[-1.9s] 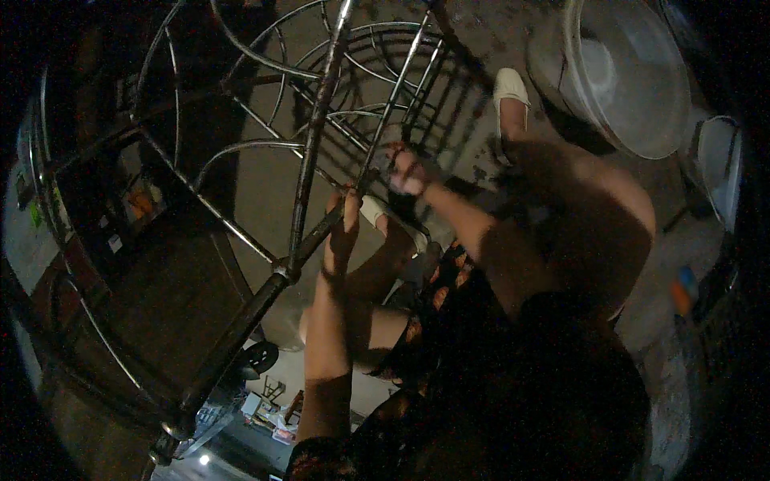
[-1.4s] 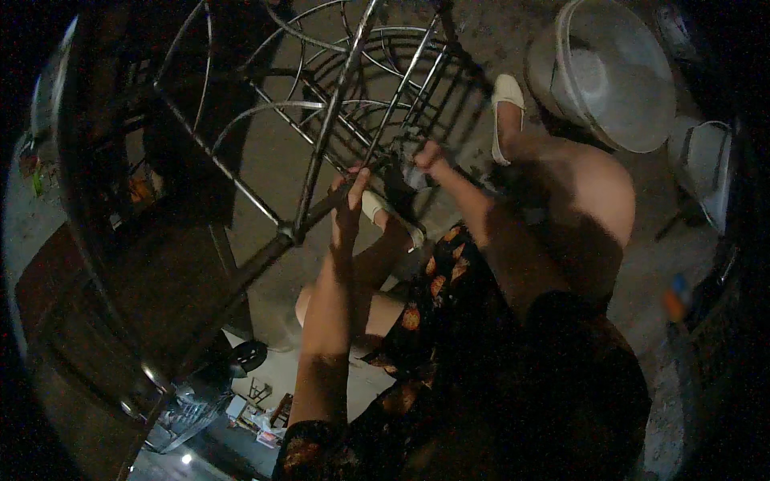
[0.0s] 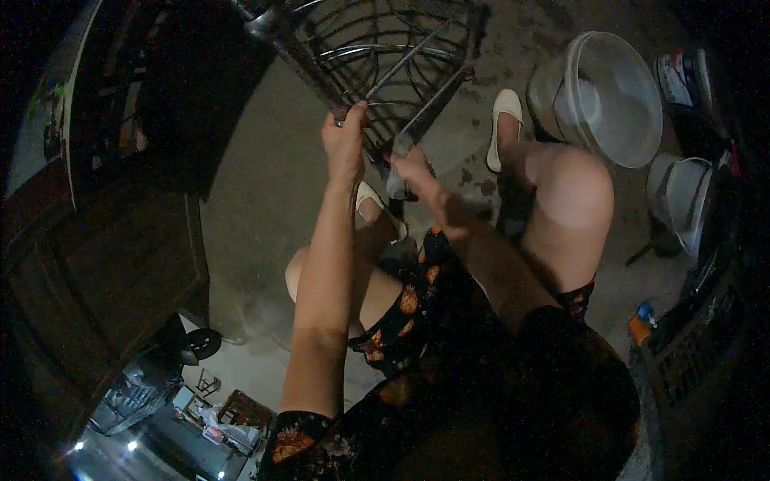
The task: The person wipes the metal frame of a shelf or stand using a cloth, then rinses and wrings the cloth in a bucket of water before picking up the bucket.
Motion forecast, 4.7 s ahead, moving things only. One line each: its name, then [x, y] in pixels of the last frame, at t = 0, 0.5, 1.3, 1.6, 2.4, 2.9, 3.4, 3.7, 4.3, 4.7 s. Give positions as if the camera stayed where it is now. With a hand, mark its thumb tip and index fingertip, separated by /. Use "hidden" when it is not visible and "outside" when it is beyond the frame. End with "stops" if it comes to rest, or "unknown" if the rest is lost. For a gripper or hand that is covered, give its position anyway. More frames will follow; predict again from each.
chrome metal corner rack: [373, 66] [344, 50] [349, 58] [367, 58] [328, 64] [358, 46] [312, 114] [293, 94] [304, 102] [268, 176]
gray cleaning cloth: [398, 168] [416, 144] [399, 166] [397, 177] [425, 157] [442, 175] [476, 79] [535, 29] [564, 0] [530, 3]
left hand: [362, 104]/[360, 110] [363, 111]/[360, 117] [362, 119]/[361, 125] [367, 122]/[363, 124] [391, 107]/[372, 106] [393, 127]/[382, 124] [363, 204]/[372, 198] [350, 176]/[362, 170] [467, 42]/[467, 47] [375, 70]/[382, 71]
right hand: [391, 150]/[403, 155] [416, 114]/[417, 124] [392, 155]/[399, 155] [392, 155]/[397, 152] [427, 142]/[436, 133] [420, 161]/[433, 147] [490, 90]/[495, 76] [537, 49]/[543, 34] [563, 15]/[575, 9] [531, 22]/[536, 8]

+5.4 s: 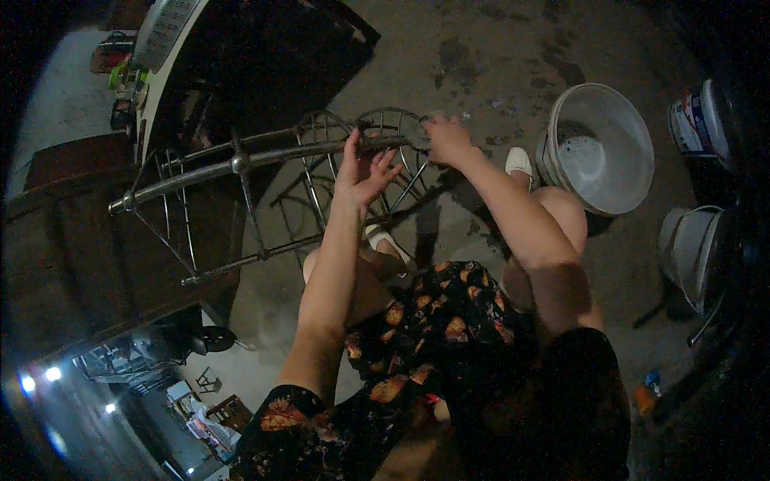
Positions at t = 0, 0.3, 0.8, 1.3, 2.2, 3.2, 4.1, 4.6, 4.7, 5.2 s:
chrome metal corner rack: [277, 192] [271, 188] [252, 191] [257, 193] [259, 192] [267, 184] [271, 180] [281, 169] [286, 174] [275, 186]
gray cleaning cloth: [419, 132] [381, 142] [376, 137] [404, 142] [399, 139] [411, 140] [417, 134] [393, 122] [405, 125] [457, 145]
left hand: [356, 131]/[378, 133] [349, 131]/[375, 141] [324, 134]/[354, 137] [361, 136]/[373, 171] [335, 137]/[346, 166] [331, 138]/[344, 163] [321, 153]/[326, 162] [369, 146]/[369, 155] [374, 145]/[370, 152] [361, 126]/[369, 140]
right hand: [433, 155]/[422, 126] [406, 158]/[388, 130] [398, 152]/[380, 131] [415, 153]/[404, 130] [415, 147]/[405, 130] [426, 142]/[418, 132] [431, 138]/[421, 125] [399, 117]/[399, 114] [413, 121]/[409, 116] [445, 132]/[461, 128]

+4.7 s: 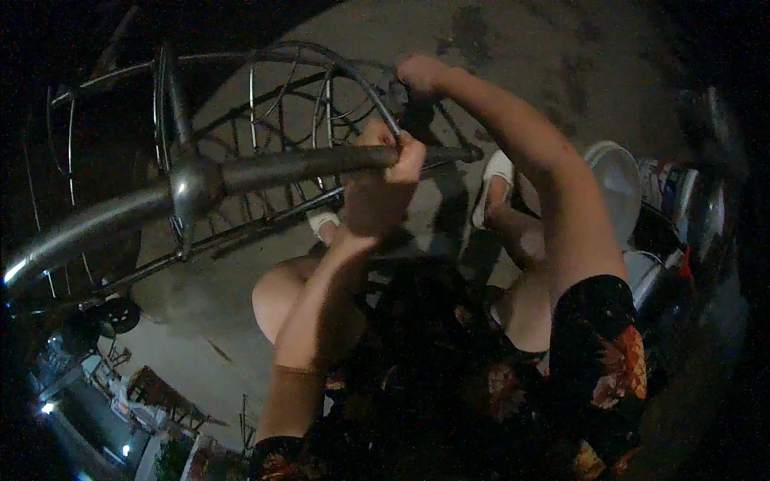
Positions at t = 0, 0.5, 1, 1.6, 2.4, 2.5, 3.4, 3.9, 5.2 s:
chrome metal corner rack: [241, 156] [219, 246] [267, 217] [390, 166] [411, 141] [406, 141] [408, 159] [411, 149] [384, 39]
gray cleaning cloth: [398, 91] [469, 150] [477, 136] [511, 155] [471, 178] [467, 178] [486, 161] [384, 205] [535, 268]
left hand: [411, 146]/[394, 149] [414, 116]/[404, 134] [453, 165]/[438, 145] [457, 191]/[446, 182] [450, 193]/[448, 166] [446, 188]/[444, 163] [351, 237]/[343, 231] [338, 217]/[334, 209] [364, 137]/[358, 145]
right hand: [412, 91]/[407, 82] [463, 129]/[476, 126] [461, 144]/[471, 121] [528, 123]/[514, 117] [479, 169]/[483, 150] [477, 173]/[478, 155] [493, 159]/[496, 137] [381, 197]/[378, 198] [583, 240]/[566, 218]

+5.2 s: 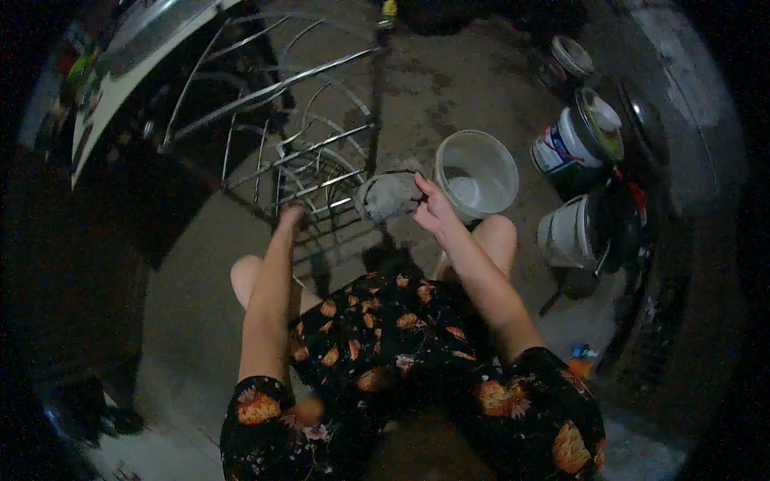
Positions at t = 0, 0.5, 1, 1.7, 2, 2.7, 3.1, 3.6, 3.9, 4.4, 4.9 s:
gray cleaning cloth: [389, 195] [476, 164] [477, 176] [461, 200] [448, 214] [462, 187] [449, 214] [463, 197] [464, 193] [448, 204] [452, 207]
translucent white water bucket: [475, 176] [475, 176] [471, 184] [468, 197] stops
left hand: [308, 204]/[307, 212] [417, 186]/[418, 195] [441, 146]/[449, 149] [453, 192]/[457, 199] [427, 216]/[433, 224] [441, 192]/[447, 199] [431, 204]/[435, 212] [441, 196]/[449, 208] [449, 197]/[457, 208] [434, 199]/[438, 206] [428, 216]/[432, 223]
right hand: [418, 174]/[406, 172] [498, 168]/[486, 166] [438, 228]/[442, 228] [451, 215]/[458, 213] [448, 228]/[455, 220] [442, 191]/[446, 207] [455, 226]/[459, 227] [444, 221]/[448, 221] [451, 190]/[456, 198] [452, 213]/[458, 209] [452, 227]/[458, 230]

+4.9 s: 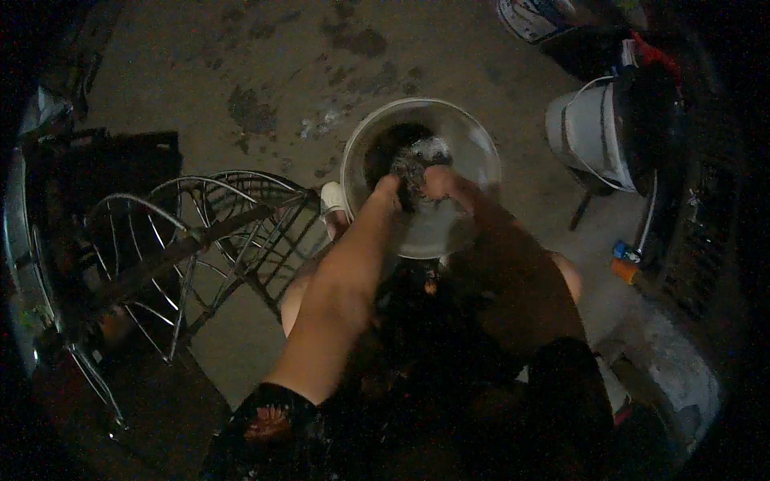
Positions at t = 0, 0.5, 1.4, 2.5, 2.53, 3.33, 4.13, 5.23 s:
gray cleaning cloth: [415, 168] [442, 179] [449, 165] [430, 197] [432, 196] [425, 189] [421, 174] [494, 205]
left hand: [393, 174]/[400, 178] [409, 145]/[403, 155] [401, 211]/[399, 204] [437, 132]/[425, 146] [435, 131]/[426, 145] [412, 160]/[422, 175] [402, 157]/[406, 160] [436, 182]/[437, 183]
right hand: [425, 190]/[434, 190] [464, 179]/[468, 179] [487, 147]/[487, 138] [456, 186]/[451, 174] [458, 185]/[453, 173] [419, 214]/[420, 196] [429, 146]/[434, 142] [560, 174]/[539, 165]

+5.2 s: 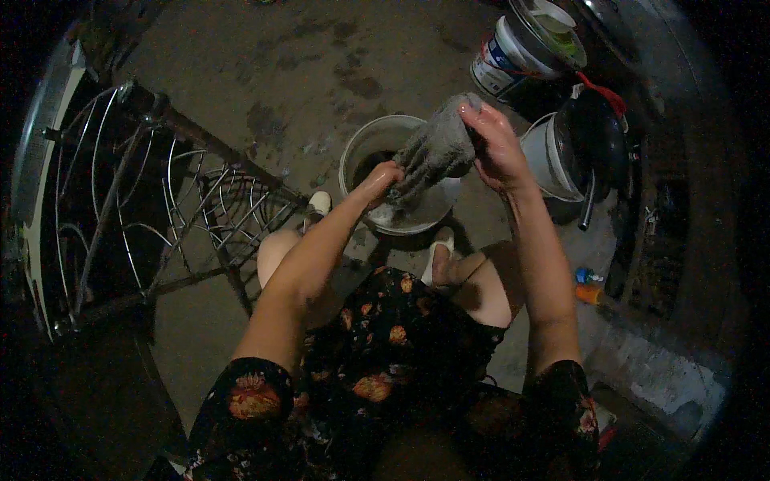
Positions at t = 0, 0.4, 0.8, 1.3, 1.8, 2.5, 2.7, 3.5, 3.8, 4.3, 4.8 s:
gray cleaning cloth: [436, 149] [411, 187] [411, 177] [402, 157] [405, 156] [403, 170] [403, 173] [417, 172] [421, 172] [412, 168] [420, 162]
left hand: [401, 169]/[401, 173] [398, 157]/[401, 170] [399, 199]/[392, 198] [409, 178]/[387, 149] [382, 170]/[375, 151] [379, 139]/[389, 149] [396, 138]/[409, 146] [406, 132]/[415, 144] [424, 139]/[430, 141] [418, 170]/[409, 155] [392, 105]/[431, 126]
right hand: [465, 108]/[454, 109] [430, 161]/[438, 158] [440, 160]/[436, 144] [418, 167]/[410, 158] [436, 158]/[425, 154] [428, 152]/[400, 163] [416, 165]/[392, 175] [412, 179]/[403, 174] [421, 169]/[404, 173] [390, 184]/[400, 177] [423, 162]/[407, 167]

